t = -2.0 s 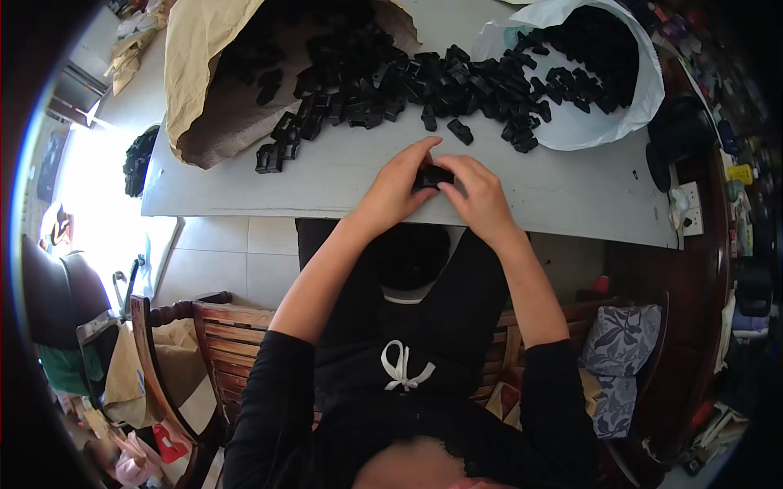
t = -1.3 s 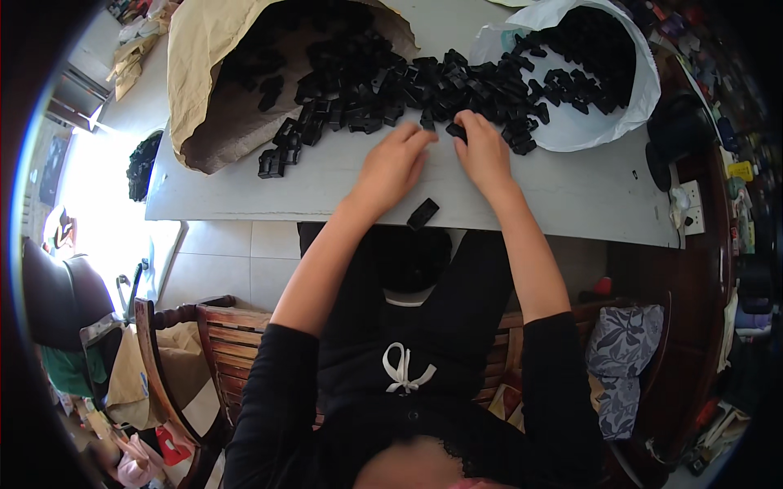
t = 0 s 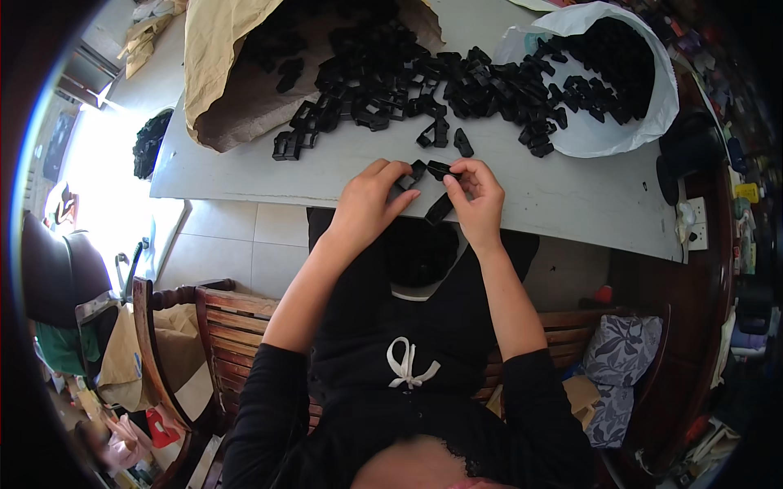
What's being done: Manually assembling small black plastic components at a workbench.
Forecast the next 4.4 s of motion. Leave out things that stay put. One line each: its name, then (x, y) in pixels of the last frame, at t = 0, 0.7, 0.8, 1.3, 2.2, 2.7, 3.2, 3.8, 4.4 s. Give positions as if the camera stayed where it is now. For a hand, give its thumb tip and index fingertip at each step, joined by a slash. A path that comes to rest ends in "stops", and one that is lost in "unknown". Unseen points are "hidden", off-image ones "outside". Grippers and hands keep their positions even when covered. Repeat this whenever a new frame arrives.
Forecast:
black plastic buckle frame: (411, 175) (412, 187) (411, 187) (413, 185) (426, 192) (426, 192) hidden hidden hidden
black plastic buckle frame: (427, 136) (427, 136) (427, 136) (427, 136) (406, 157) (408, 173) (420, 202) stops
black plastic insert: (462, 143) (462, 143) (462, 143) (462, 143) (462, 143) (422, 171) hidden hidden hidden
black plastic buckle frame: (440, 132) (440, 132) (440, 132) (440, 132) (440, 132) (440, 132) (440, 132) (426, 156) (417, 153)
black plastic insert: hidden hidden hidden hidden hidden hidden hidden (454, 144) (432, 156)
left hand: (403, 193)/(404, 174) (414, 202)/(420, 178) (412, 201)/(417, 177) (418, 160)/(420, 133) (400, 163)/(402, 143) (408, 181)/(412, 159) (413, 172)/(422, 153) (425, 157)/(426, 142) (416, 172)/(428, 151)
right hand: (446, 179)/(451, 170) (431, 196)/(424, 182) (431, 203)/(424, 185) (432, 203)/(424, 178) (478, 122)/(478, 112) (432, 173)/(429, 159) (450, 140)/(448, 127) (457, 155)/(463, 130) (444, 164)/(433, 147)

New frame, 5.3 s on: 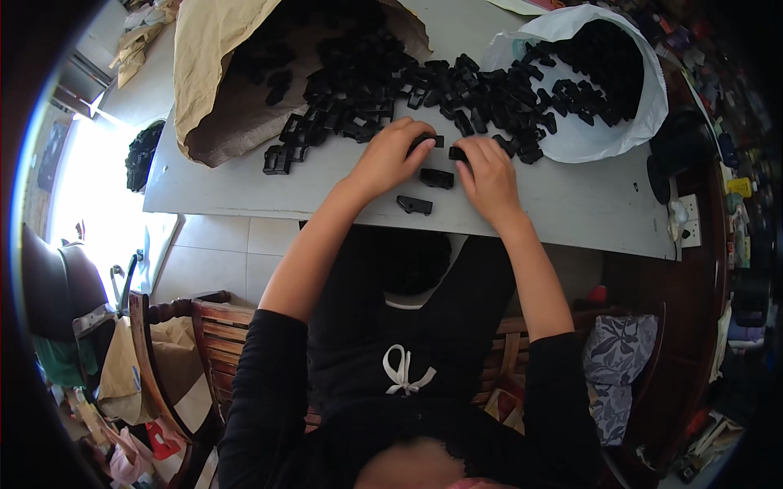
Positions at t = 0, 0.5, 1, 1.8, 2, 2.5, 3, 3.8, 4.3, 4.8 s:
black plastic buckle frame: (428, 142) (433, 148) (437, 147) (422, 213) (422, 213) (422, 213) (422, 213) hidden hidden hidden
black plastic buckle frame: hidden (404, 182) (405, 175) (425, 158) (426, 160) (425, 167) (436, 178) stops
black plastic insert: (503, 145) (503, 145) (503, 145) (443, 158) hidden hidden hidden hidden hidden hidden
black plastic buckle frame: hidden hidden hidden hidden hidden hidden (365, 161) (383, 176) (403, 188) (403, 188)
black plastic buckle frame: hidden hidden hidden hidden hidden hidden (386, 137) (386, 137) (401, 156) (396, 163)
black plastic insert: hidden hidden hidden hidden hidden hidden hidden (460, 126) (438, 137) hidden
left hand: (430, 142)/(428, 131) (428, 156)/(431, 135) (407, 174)/(398, 150) (423, 172)/(434, 127) (426, 172)/(437, 126) (401, 158)/(403, 128) (371, 165)/(366, 145) (389, 182)/(392, 152) (405, 162)/(395, 144) (405, 170)/(400, 139)
right hand: (463, 161)/(457, 141) (453, 151)/(456, 128) (463, 170)/(439, 145) (440, 165)/(444, 148) (447, 169)/(439, 152) (441, 191)/(431, 161) (452, 149)/(452, 125) (423, 186)/(395, 166) (443, 146)/(441, 126) (428, 167)/(403, 153)

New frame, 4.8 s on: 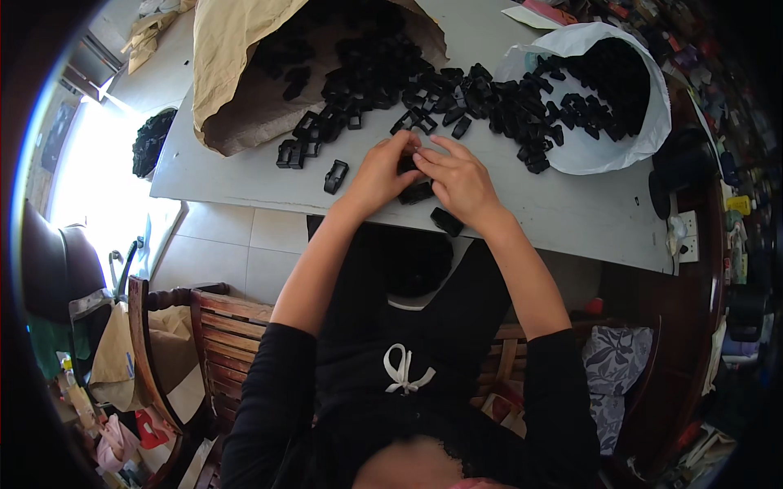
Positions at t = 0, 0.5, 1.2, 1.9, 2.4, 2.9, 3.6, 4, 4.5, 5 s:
black plastic buckle frame: (409, 165) (454, 155) (454, 155) (454, 155) hidden hidden hidden hidden hidden hidden
black plastic buckle frame: (335, 176) (373, 154) (418, 168) (419, 168) (421, 193) stops
black plastic insert: hidden hidden (454, 171) (427, 172) hidden hidden hidden hidden hidden hidden
black plastic buckle frame: hidden (405, 125) (405, 125) (405, 125) (398, 139) (420, 164) (423, 172) (473, 199) stops
black plastic insert: hidden (463, 127) (463, 127) (463, 127) (462, 137) (469, 153) hidden hidden hidden hidden
black plastic buckle frame: hidden (422, 123) (422, 123) (422, 123) (422, 123) (422, 123) (422, 123) (429, 155) (419, 152) (444, 186)
black plastic insert: hidden hidden hidden hidden hidden hidden (509, 155) (472, 156) hidden hidden
left hand: (417, 173)/(415, 143) (379, 156)/(377, 140) (409, 173)/(412, 158) (414, 184)/(419, 165) (396, 149)/(392, 128) (410, 177)/(418, 156) (395, 143)/(415, 114) (426, 169)/(428, 147) (425, 167)/(424, 148) (428, 111)/(432, 92)
right hand: (440, 171)/(417, 156) (506, 133)/(493, 117) (452, 173)/(451, 157) (433, 184)/(426, 164) (469, 144)/(462, 127) (469, 159)/(466, 139) (441, 184)/(426, 166) (474, 164)/(483, 157) (431, 176)/(429, 159) (466, 133)/(460, 119)

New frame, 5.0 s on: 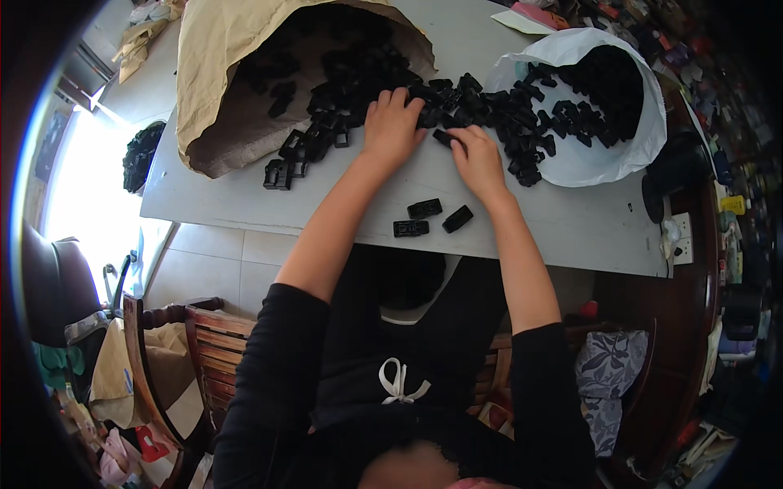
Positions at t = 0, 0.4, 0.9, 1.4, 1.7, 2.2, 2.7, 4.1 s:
black plastic buckle frame: hidden (416, 143) (429, 168) (422, 174) (438, 190) stops
black plastic insert: (445, 138) (463, 172) (450, 166) hidden hidden hidden hidden hidden
black plastic buckle frame: hidden hidden (387, 129) (387, 129) (393, 140) (404, 157) (411, 165) (424, 173)
black plastic insert: hidden (441, 130) (441, 130) (441, 130) (437, 129) (444, 160) hidden hidden
left hand: (415, 123)/(419, 103) (403, 158)/(412, 143) (429, 173)/(431, 158) (419, 186)/(429, 166) (404, 178)/(417, 155) (400, 169)/(400, 143) (407, 175)/(416, 140) (407, 179)/(418, 150)
right hand: (455, 144)/(448, 130) (456, 175)/(455, 156) (447, 173)/(450, 152) (447, 190)/(435, 175) (449, 147)/(431, 124) (447, 171)/(450, 154) (427, 169)/(423, 155) (447, 169)/(437, 151)

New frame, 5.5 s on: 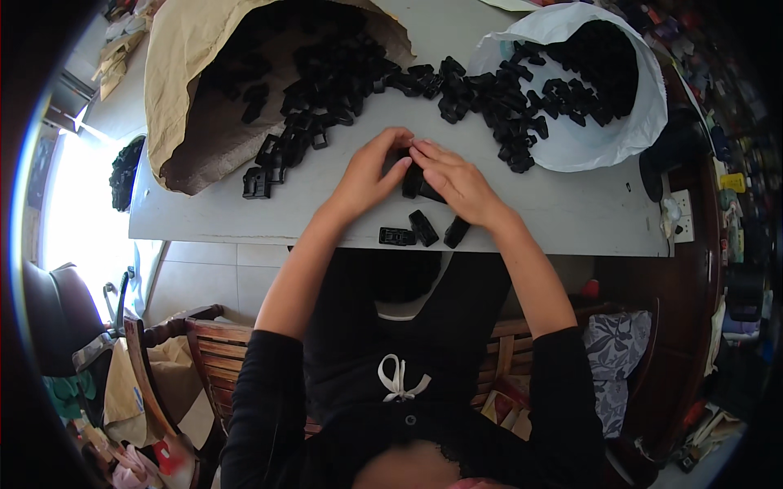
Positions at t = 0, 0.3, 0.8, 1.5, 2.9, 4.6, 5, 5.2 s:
black plastic buckle frame: hidden hidden hidden (372, 168) (399, 238) hidden hidden hidden
black plastic buckle frame: hidden hidden hidden hidden hidden hidden (333, 204) (376, 215)
black plastic insert: hidden hidden hidden hidden hidden (395, 185) (420, 210) (407, 211)
left hand: (407, 163)/(410, 134) (409, 211)/(413, 192) (441, 120)/(438, 83) (357, 183)/(362, 167) (382, 234)/(387, 210) (269, 185)/(261, 170) (338, 201)/(340, 184) (372, 229)/(384, 185)
right hand: (425, 174)/(412, 150) (424, 257)/(416, 227) (447, 124)/(448, 94) (436, 200)/(428, 178) (415, 232)/(408, 210) (408, 184)/(391, 172) (419, 217)/(422, 205) (411, 218)/(411, 199)

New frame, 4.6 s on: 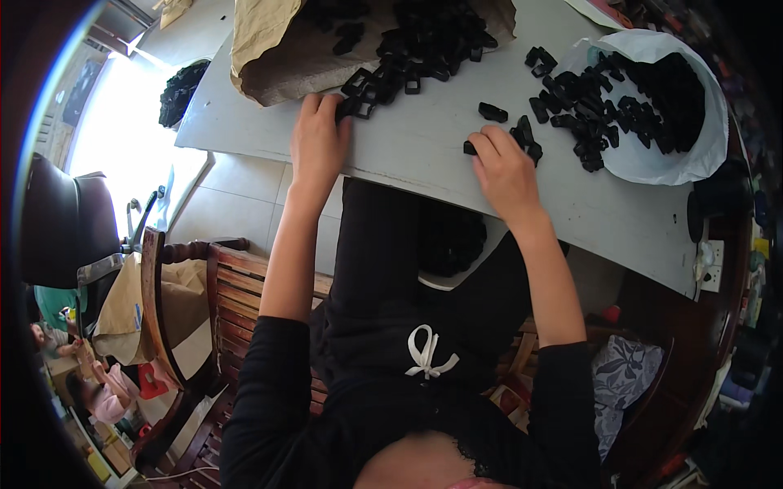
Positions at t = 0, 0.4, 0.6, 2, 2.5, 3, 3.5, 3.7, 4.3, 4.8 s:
black plastic buckle frame: hidden (408, 150) (451, 171) hidden hidden hidden hidden hidden hidden hidden
black plastic insert: (472, 148) (492, 178) (482, 174) hidden hidden hidden hidden hidden hidden hidden
black plastic buckle frame: hidden (441, 127) (441, 127) (477, 170) (474, 171) (471, 174) (481, 178) stops
black plastic buckle frame: hidden (326, 108) (326, 108) (326, 108) (326, 108) (326, 108) (370, 110) (459, 136) (449, 150) (467, 153)
left hand: (343, 118)/(340, 101) (414, 149)/(420, 132) (442, 184)/(467, 142) (462, 178)/(469, 160) (463, 181)/(470, 162) (455, 176)/(462, 153) (373, 121)/(376, 96) (458, 151)/(465, 125) (436, 139)/(433, 111) (410, 100)/(401, 87)
right hand: (485, 151)/(473, 134) (489, 184)/(496, 173) (483, 182)/(488, 164) (483, 180)/(487, 162) (491, 184)/(484, 164) (497, 192)/(484, 164) (520, 147)/(502, 124) (501, 151)/(497, 125) (454, 177)/(457, 140) (493, 124)/(485, 105)

